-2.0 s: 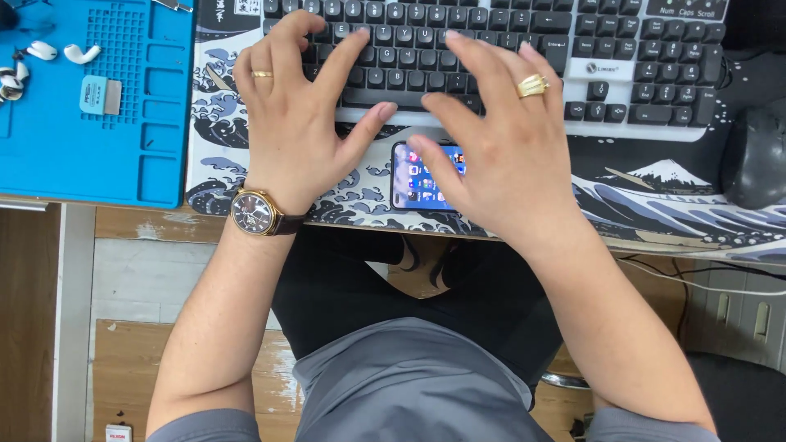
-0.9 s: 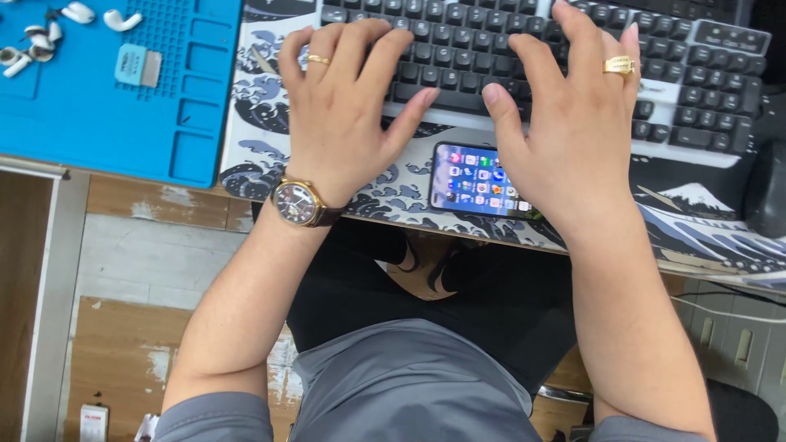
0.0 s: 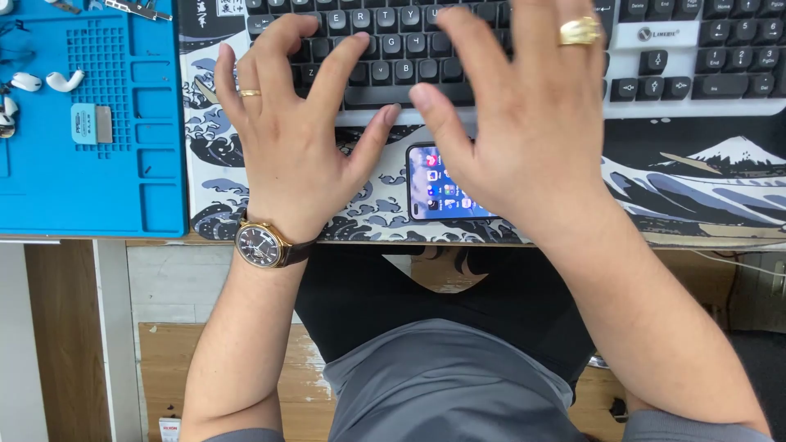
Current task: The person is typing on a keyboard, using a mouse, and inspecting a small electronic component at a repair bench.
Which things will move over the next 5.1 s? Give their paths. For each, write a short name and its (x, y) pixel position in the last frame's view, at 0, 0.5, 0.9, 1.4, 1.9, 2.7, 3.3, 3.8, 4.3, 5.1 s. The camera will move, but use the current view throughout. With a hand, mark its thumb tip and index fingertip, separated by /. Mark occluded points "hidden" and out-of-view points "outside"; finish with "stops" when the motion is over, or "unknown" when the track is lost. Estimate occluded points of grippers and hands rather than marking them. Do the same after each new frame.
left hand: (393, 100)/(360, 41) (394, 98)/(349, 26) (394, 95)/(347, 23) (385, 94)/(346, 38) (362, 84)/(334, 41) (401, 113)/(371, 33) (384, 93)/(343, 42) (384, 93)/(340, 45) (381, 93)/(340, 37) (387, 101)/(340, 36)
right hand: (427, 75)/(455, 5) (498, 52)/outside unknown

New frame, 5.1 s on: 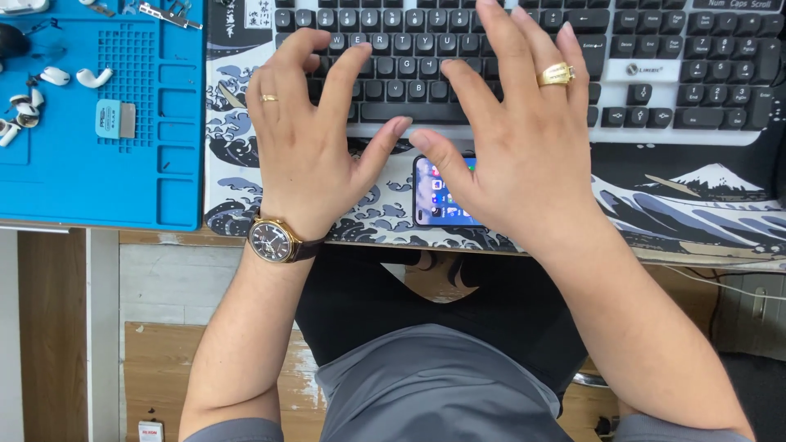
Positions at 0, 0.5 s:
left hand: (404, 113)/(365, 53) (396, 113)/(368, 70)
right hand: (415, 127)/(449, 78) (393, 119)/(432, 62)

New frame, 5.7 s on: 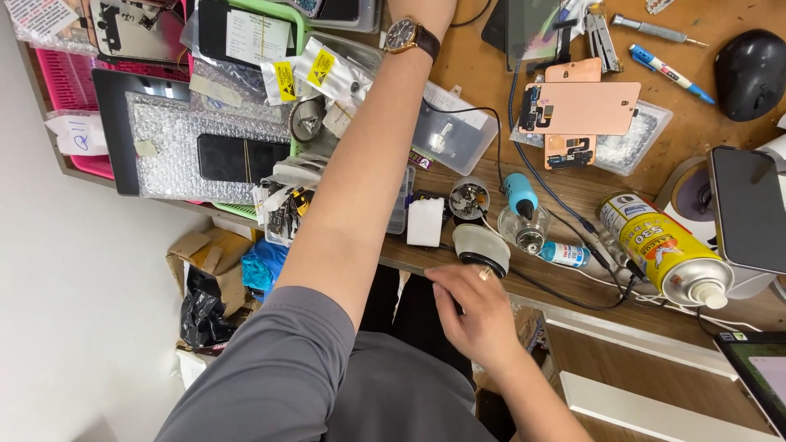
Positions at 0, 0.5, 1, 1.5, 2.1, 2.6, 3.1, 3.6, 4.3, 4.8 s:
black smartwatch: hidden hidden outside (417, 8) (376, 10) (259, 55) (254, 138) (202, 151) outside outside
black charging cable: (473, 109) (473, 109) (427, 115) (429, 117) (418, 108) (427, 105) (415, 110) (415, 111) hidden hidden
right hand: (438, 286)/(428, 276) outside outside/(441, 1) (461, 1)/(443, 4) (462, 9)/outside (427, 22)/(420, 16) (420, 22)/(406, 25) (415, 38)/(406, 4) outside outside

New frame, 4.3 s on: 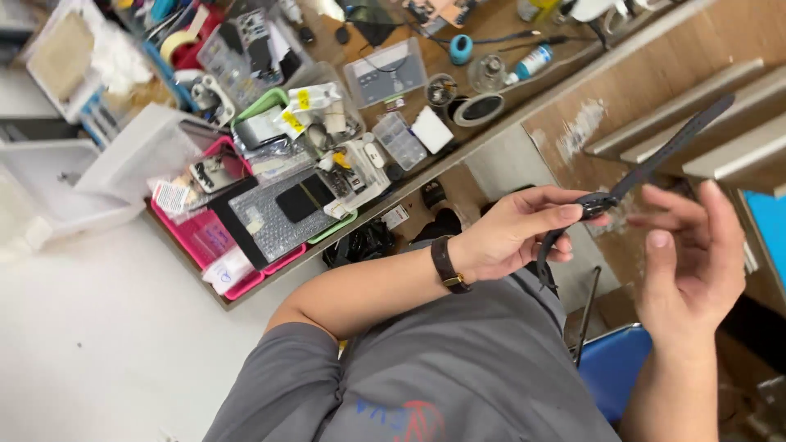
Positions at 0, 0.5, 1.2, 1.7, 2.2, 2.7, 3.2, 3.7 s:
black smartwatch: (594, 205) outside outside outside outside outside outside outside
left hand: (573, 215)/(589, 202) outside outside outside outside outside outside outside
right hand: (662, 234)/(707, 186) outside outside outside outside outside outside outside

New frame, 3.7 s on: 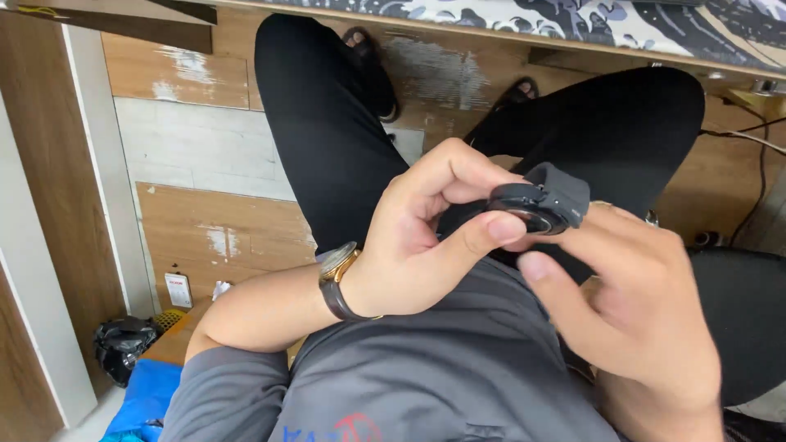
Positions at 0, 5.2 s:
right hand: (535, 252)/(513, 231) outside

